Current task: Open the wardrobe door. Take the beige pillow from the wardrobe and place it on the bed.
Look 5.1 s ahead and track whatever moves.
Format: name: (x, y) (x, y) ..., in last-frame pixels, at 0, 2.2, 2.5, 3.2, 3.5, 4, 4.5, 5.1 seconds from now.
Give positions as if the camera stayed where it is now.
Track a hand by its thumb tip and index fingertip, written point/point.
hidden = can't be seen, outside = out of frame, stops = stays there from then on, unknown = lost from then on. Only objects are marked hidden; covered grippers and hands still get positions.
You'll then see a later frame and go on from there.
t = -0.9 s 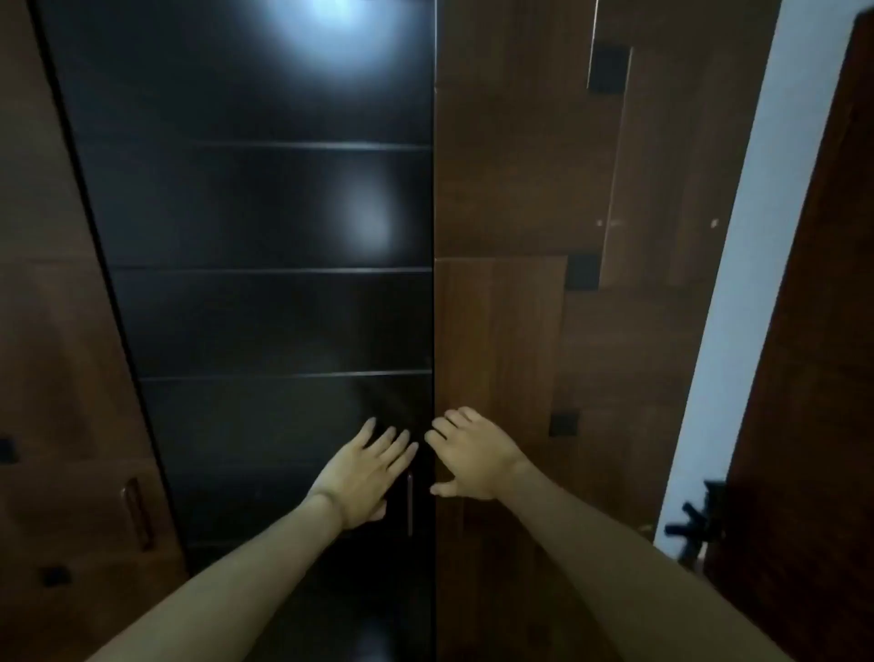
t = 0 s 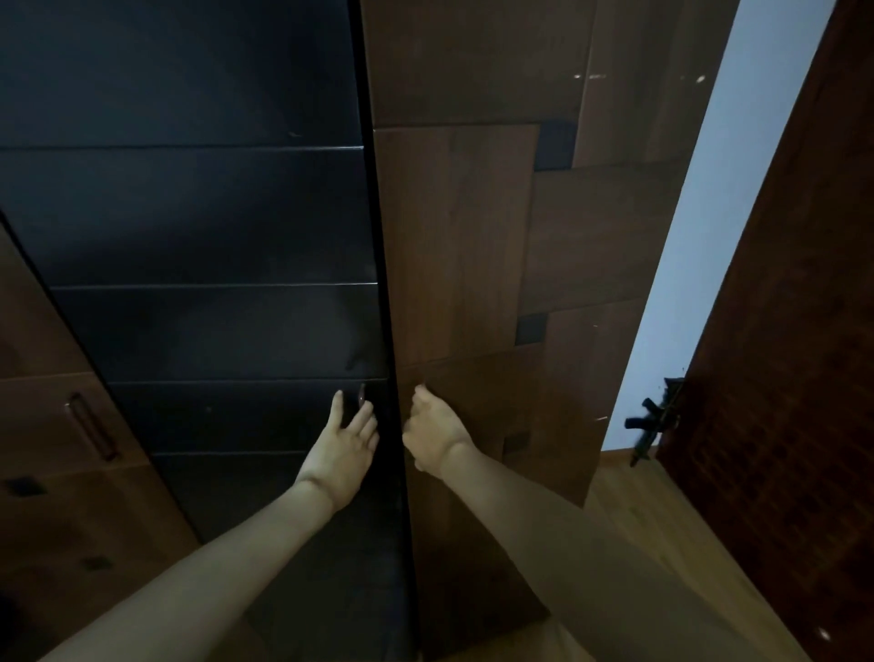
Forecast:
black wardrobe door: (232, 259) (115, 471) stops
brown wooden wardrobe door: (519, 246) (829, 240) stops
beige pillow with blue trim: hidden (462, 303) (462, 303) (471, 318) (471, 322) (469, 325) (488, 335) (546, 391)

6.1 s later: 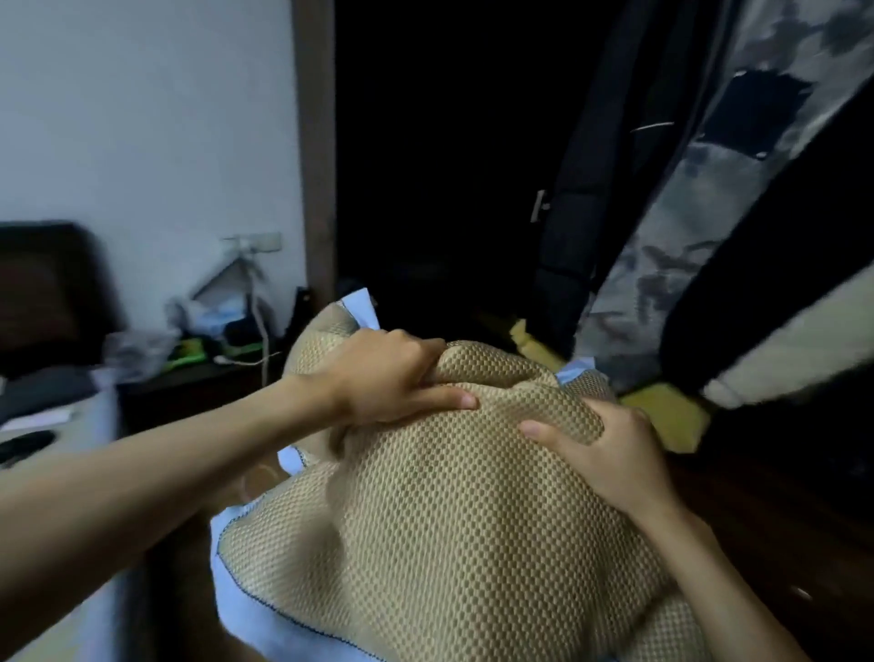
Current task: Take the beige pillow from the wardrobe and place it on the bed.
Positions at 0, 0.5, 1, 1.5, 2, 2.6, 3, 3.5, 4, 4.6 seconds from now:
beige pillow with blue trim: (457, 519) outside outside outside outside outside outside outside outside outside
left hand: (471, 405)/(429, 369) outside outside outside outside outside outside outside outside outside
right hand: (528, 416)/(544, 419) (32, 473)/(108, 464) outside outside outside outside outside outside outside outside

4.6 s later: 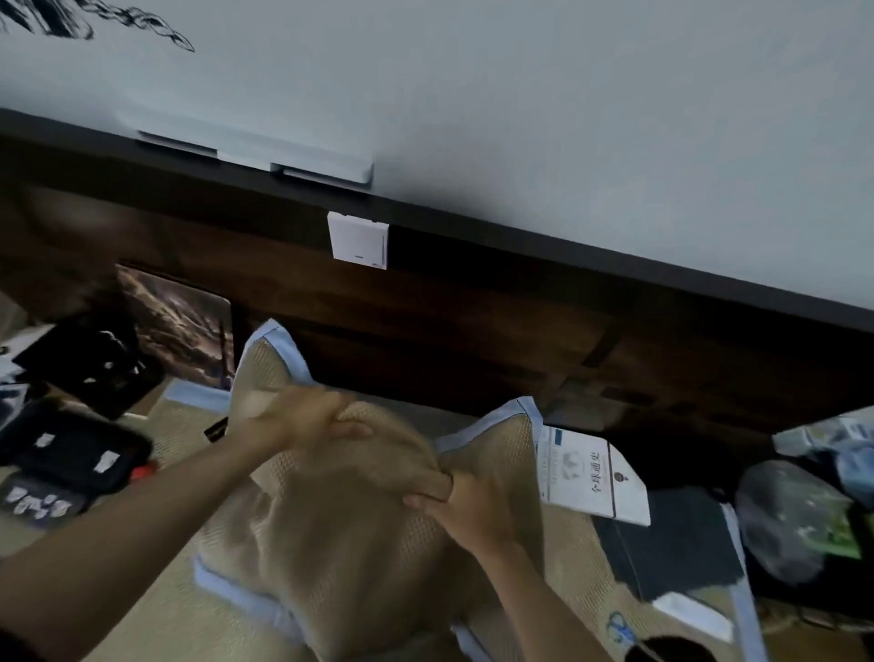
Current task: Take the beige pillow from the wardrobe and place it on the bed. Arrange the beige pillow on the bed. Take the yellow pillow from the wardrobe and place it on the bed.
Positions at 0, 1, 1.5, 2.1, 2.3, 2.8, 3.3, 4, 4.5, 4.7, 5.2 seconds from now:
beige pillow with blue trim: (369, 512) (396, 554) (398, 506) (429, 480) (415, 485) (409, 486) (403, 503) (439, 657) hidden hidden hidden
left hand: (373, 428)/(343, 420) (388, 511)/(371, 473) (420, 489)/(406, 449) (399, 433)/(389, 399) (353, 432)/(345, 404) (380, 433)/(379, 405) (370, 499)/(370, 463) outside outside unknown
right hand: (402, 493)/(433, 483) (466, 531)/(495, 503) (484, 453)/(497, 459) (495, 440)/(521, 418) (448, 455)/(467, 430) (463, 448)/(478, 426) (475, 526)/(493, 497) outside unknown

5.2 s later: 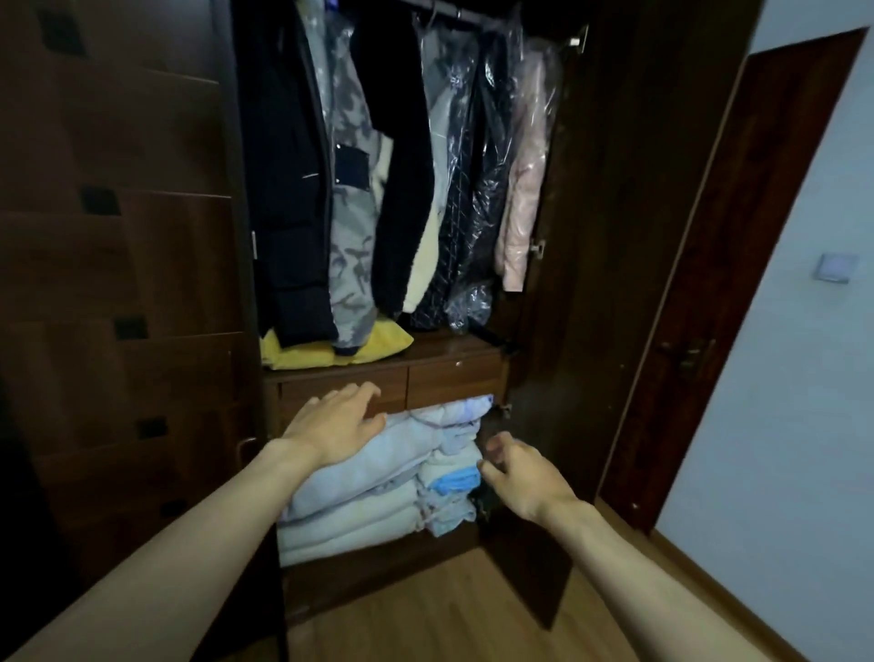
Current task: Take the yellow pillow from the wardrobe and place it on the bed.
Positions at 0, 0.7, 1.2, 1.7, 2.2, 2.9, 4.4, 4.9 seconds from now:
yellow pillow: (335, 349) (335, 349) (335, 349) (335, 349) (350, 339) (407, 367) outside outside
left hand: (387, 413)/(379, 394) (535, 383)/(535, 372) (463, 377)/(456, 371) (348, 317)/(331, 305) (349, 320)/(328, 312) (382, 337)/(352, 344) outside unknown
right hand: (479, 463)/(489, 451) (597, 406)/(622, 405) (482, 373)/(494, 368) (368, 337)/(368, 316) (352, 338)/(360, 320) (407, 342)/(408, 322) outside outside

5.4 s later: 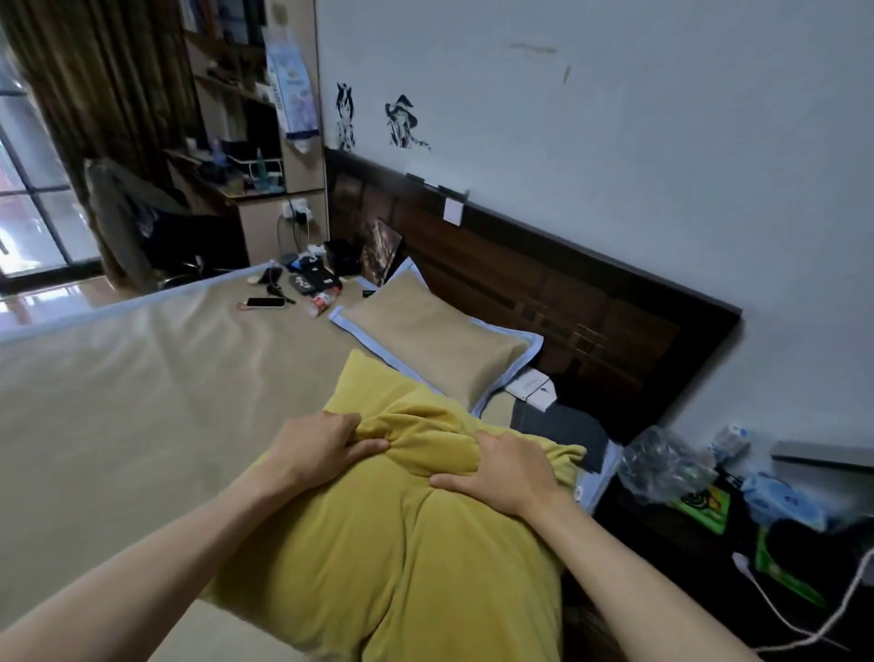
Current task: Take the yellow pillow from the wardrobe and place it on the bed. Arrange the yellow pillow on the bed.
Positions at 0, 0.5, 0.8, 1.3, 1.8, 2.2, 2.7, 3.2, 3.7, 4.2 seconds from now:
yellow pillow: (403, 525) (384, 335) (400, 313) (439, 247) (412, 234) (419, 207) (419, 224) (467, 230) (465, 259) (457, 269)
left hand: (387, 446)/(343, 444) (375, 295)/(350, 301) (384, 274)/(361, 282) (425, 218)/(406, 226) (413, 197)/(400, 207) (431, 186)/(419, 190) (420, 194)/(410, 198) (431, 227)/(424, 235) (436, 256)/(436, 258) (419, 309)/(426, 292)
right hand: (427, 481)/(470, 449) (397, 310)/(434, 314) (405, 279)/(430, 281) (447, 225)/(459, 225) (435, 215)/(458, 233) (458, 186)/(474, 203) (443, 193)/(456, 228) (453, 196)/(462, 218) (471, 227)/(482, 228) (483, 251)/(499, 246)

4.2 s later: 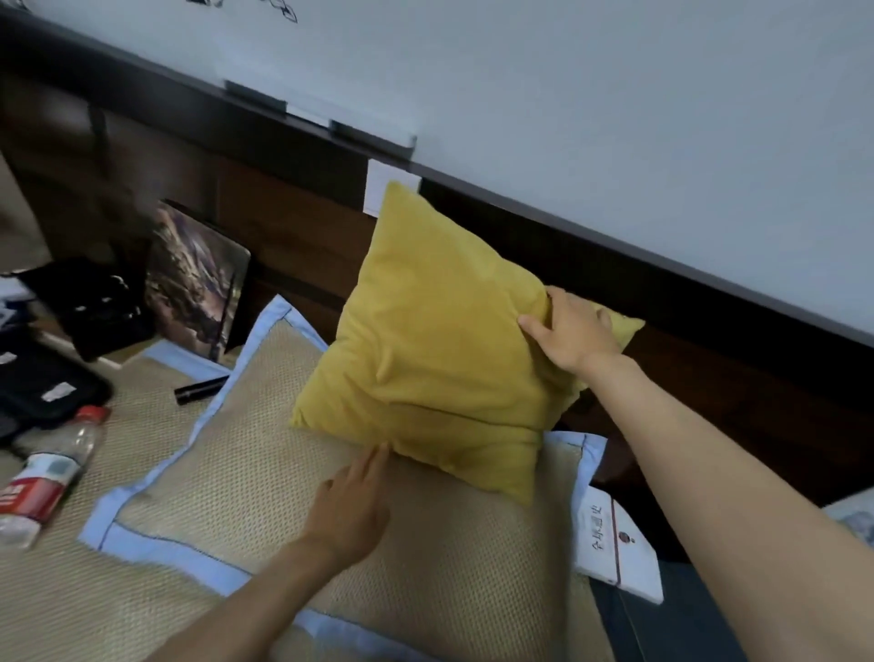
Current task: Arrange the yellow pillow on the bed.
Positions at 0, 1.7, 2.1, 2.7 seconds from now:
beige pillow with blue trim: (355, 512) hidden (336, 468) (410, 470)
yellow pillow: (451, 355) (432, 338) (427, 328) (456, 332)
right hand: (522, 312)/(545, 289) (449, 279)/(475, 251) (452, 282)/(479, 255) (456, 322)/(482, 282)

